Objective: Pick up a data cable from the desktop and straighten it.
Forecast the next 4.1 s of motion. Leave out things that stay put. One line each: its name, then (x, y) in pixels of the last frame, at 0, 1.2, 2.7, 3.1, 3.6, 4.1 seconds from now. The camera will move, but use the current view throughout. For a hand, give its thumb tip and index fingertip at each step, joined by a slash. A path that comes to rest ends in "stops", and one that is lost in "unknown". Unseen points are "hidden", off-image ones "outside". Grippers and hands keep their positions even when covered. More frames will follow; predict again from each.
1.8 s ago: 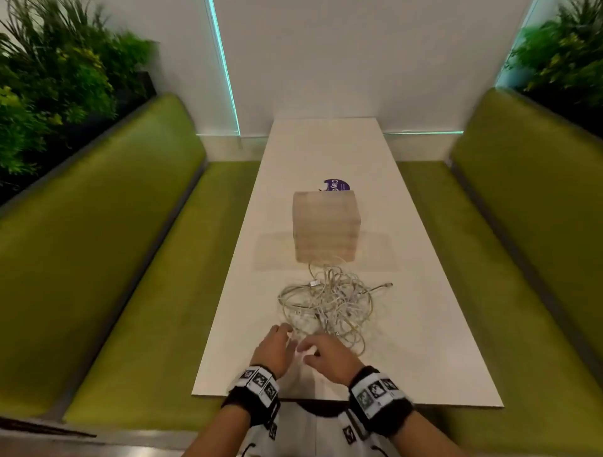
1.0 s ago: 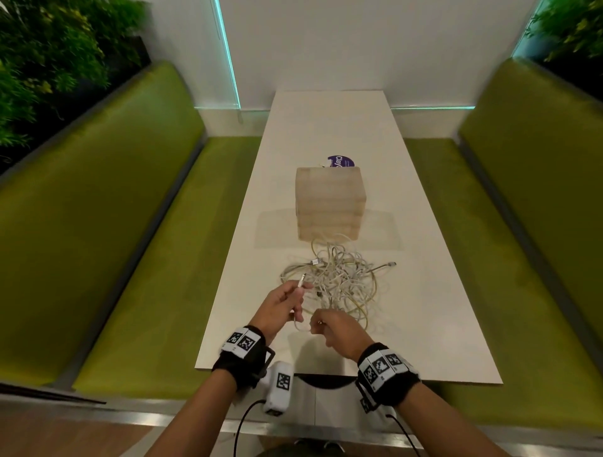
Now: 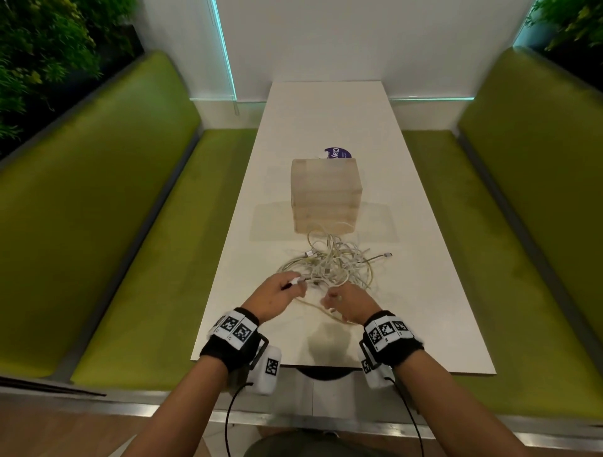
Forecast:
tangle of white data cables: (332, 264) (341, 260) (336, 258) (342, 257) (339, 261) (353, 255)
thin white data cable: (306, 285) (308, 270) (337, 283) (304, 276) (347, 289) (324, 293)
yellowish data cable: (318, 308) (323, 299) hidden (336, 297) (342, 295) (349, 294)
left hand: (306, 285)/(304, 295) (318, 261)/(300, 278) (341, 283)/(339, 293) (308, 268)/(308, 277) (354, 284)/(353, 288) (326, 278)/(322, 290)
right hand: (325, 301)/(328, 308) (337, 298)/(335, 304) (344, 290)/(342, 295) (361, 289)/(349, 290) (357, 289)/(352, 293) (357, 285)/(354, 282)

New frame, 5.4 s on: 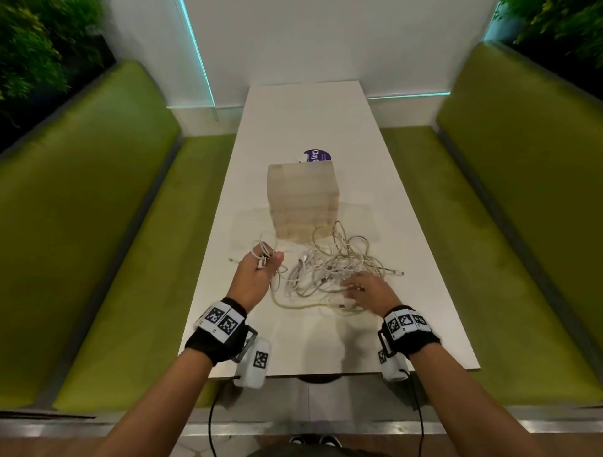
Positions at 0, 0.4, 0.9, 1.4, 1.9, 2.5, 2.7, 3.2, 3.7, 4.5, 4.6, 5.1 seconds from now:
thin white data cable: (273, 269) (305, 322) (299, 340) (293, 333) (279, 331) (293, 330) (293, 333) (273, 342) (294, 350) (298, 345) (301, 345) (295, 344)
yellowish data cable: (306, 306) (306, 306) (306, 306) (306, 306) (323, 317) (277, 327) (277, 333) (283, 318) (304, 316) (298, 314) (302, 308) (279, 298)
left hand: (281, 252)/(275, 264) (307, 304)/(298, 310) (278, 287)/(290, 295) (276, 278)/(282, 282) (253, 286)/(265, 293) (254, 271)/(269, 269) (255, 271)/(265, 280) (261, 280)/(264, 284) (294, 274)/(309, 277) (318, 283)/(313, 291) (323, 288)/(321, 296) (285, 259)/(290, 273)
right hand: (346, 293)/(341, 287) (323, 294)/(317, 273) (321, 333)/(320, 334) (311, 344)/(313, 347) (294, 318)/(294, 309) (296, 320)/(287, 321) (291, 323)/(285, 323) (324, 278)/(320, 292) (311, 272)/(305, 284) (321, 276)/(322, 291) (320, 276)/(320, 290) (346, 281)/(334, 288)

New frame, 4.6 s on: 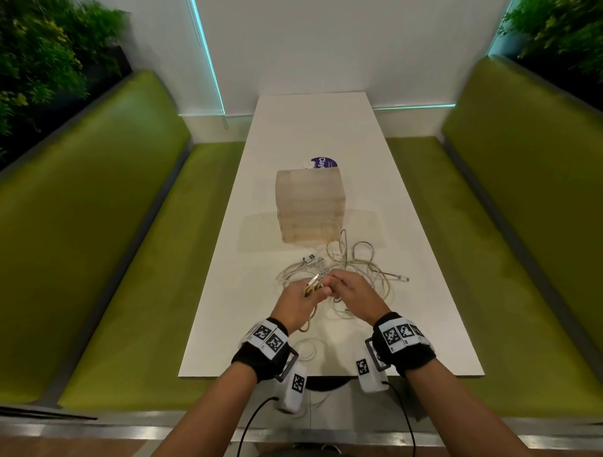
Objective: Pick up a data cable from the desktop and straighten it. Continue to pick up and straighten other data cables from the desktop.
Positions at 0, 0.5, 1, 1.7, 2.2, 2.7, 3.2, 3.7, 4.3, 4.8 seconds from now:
tangle of white data cables: (345, 269) (340, 275) (342, 268) (338, 281) (341, 283) (333, 283) (334, 285) (341, 284) (331, 282) (333, 273)
thin white data cable: (306, 345) (301, 343) (315, 349) (316, 349) (312, 349) (324, 350) (316, 348) (309, 349) (291, 350) (302, 360)
yellowish data cable: (312, 302) (291, 291) (311, 290) (316, 288) (309, 283) (323, 267) (324, 270) (306, 273) (282, 286) (294, 307)
left hand: (329, 289)/(327, 297) (293, 260)/(297, 274) (329, 276)/(327, 285) (334, 275)/(328, 294) (317, 263)/(312, 283) (340, 270)/(331, 275) (333, 277)/(325, 269) (312, 274)/(300, 281) (288, 286)/(285, 289) (309, 302)/(304, 278)
right hand: (326, 278)/(326, 292) (351, 284)/(339, 291) (323, 289)/(325, 299) (335, 280)/(324, 282) (346, 272)/(340, 275) (341, 282)/(332, 282) (335, 272)/(323, 270) (347, 273)/(344, 270) (344, 264)/(338, 260) (316, 295)/(313, 294)

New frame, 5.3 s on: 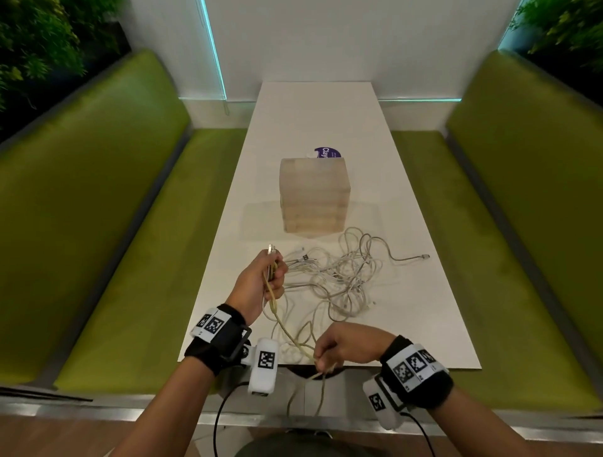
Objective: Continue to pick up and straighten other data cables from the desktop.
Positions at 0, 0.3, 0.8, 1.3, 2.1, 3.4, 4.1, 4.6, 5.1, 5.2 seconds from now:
thin white data cable: (287, 339) (283, 335) (280, 339) (283, 336) (281, 347) (281, 344) (277, 368) (279, 361) (264, 376) (265, 376)
yellowish data cable: (290, 335) (293, 347) (292, 347) (278, 351) (277, 339) (290, 330) (288, 339) (288, 342) (288, 337) (290, 337)
left hand: (275, 254)/(279, 262) (283, 260)/(281, 269) (278, 259)/(279, 268) (266, 255)/(266, 264) (272, 268)/(272, 275) (265, 241)/(279, 253) (270, 262)/(278, 272) (285, 268)/(293, 280) (310, 275)/(313, 287) (309, 274)/(312, 284)
right hand: (317, 364)/(316, 367) (311, 387)/(306, 381) (322, 388)/(315, 389) (306, 379)/(303, 384) (313, 301)/(305, 296) (306, 330)/(310, 327) (337, 302)/(329, 298) (329, 309)/(321, 298) (320, 272)/(317, 273) (321, 276)/(319, 274)

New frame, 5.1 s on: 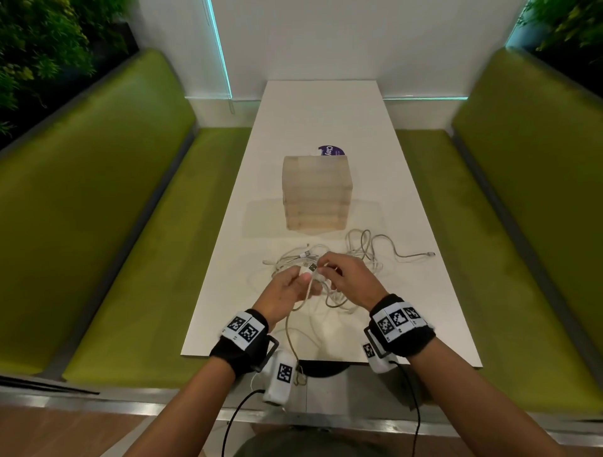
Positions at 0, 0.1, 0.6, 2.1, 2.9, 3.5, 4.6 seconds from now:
tangle of white data cables: (332, 262) (331, 262) (335, 270) (331, 269) (327, 268) (317, 272) (317, 270)
thin white data cable: (264, 369) (265, 369) (259, 353) (255, 369) (257, 369) (259, 368) (261, 378)
yellowish data cable: (288, 332) (291, 331) (287, 332) (287, 329) (285, 330) (292, 319) (283, 306)
left hand: (311, 271)/(313, 283) (310, 269)/(312, 280) (288, 256)/(285, 268) (278, 250)/(279, 261) (271, 248)/(274, 257) (303, 242)/(302, 256) (278, 229)/(288, 233)
right hand: (321, 268)/(318, 269) (322, 272)/(320, 270) (349, 287)/(352, 292) (362, 234)/(353, 222) (372, 272)/(369, 269) (307, 248)/(313, 247) (276, 262)/(283, 248)

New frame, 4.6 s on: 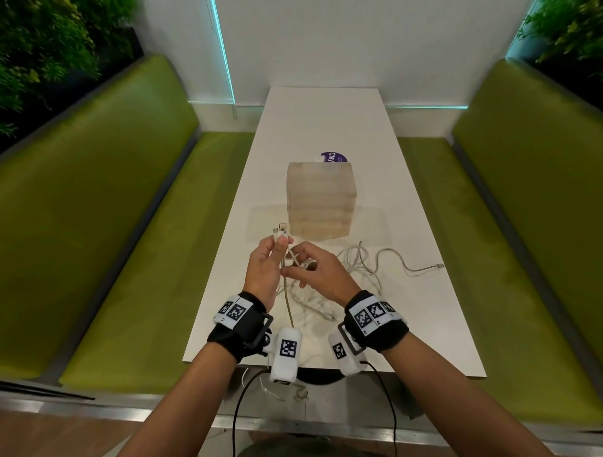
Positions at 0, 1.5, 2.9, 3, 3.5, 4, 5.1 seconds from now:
tangle of white data cables: (325, 278) (314, 272) (304, 269) (302, 268) (311, 267) (309, 267) (300, 264)
thin white data cable: (267, 386) (271, 384) (258, 371) (256, 371) (255, 371) (253, 372) (249, 370)
yellowish data cable: (288, 314) (282, 305) (269, 292) (265, 290) (268, 292) (272, 298) (257, 283)
left hand: (284, 235)/(294, 240) (289, 226)/(285, 235) (266, 212)/(263, 222) (261, 209)/(259, 218) (263, 216)/(261, 227) (274, 222)/(270, 233) (238, 193)/(247, 203)
right hand: (282, 269)/(288, 255) (320, 259)/(323, 269) (313, 263)/(312, 268) (316, 260)/(313, 265) (385, 299)/(387, 292) (348, 254)/(338, 253) (307, 265)/(311, 269)

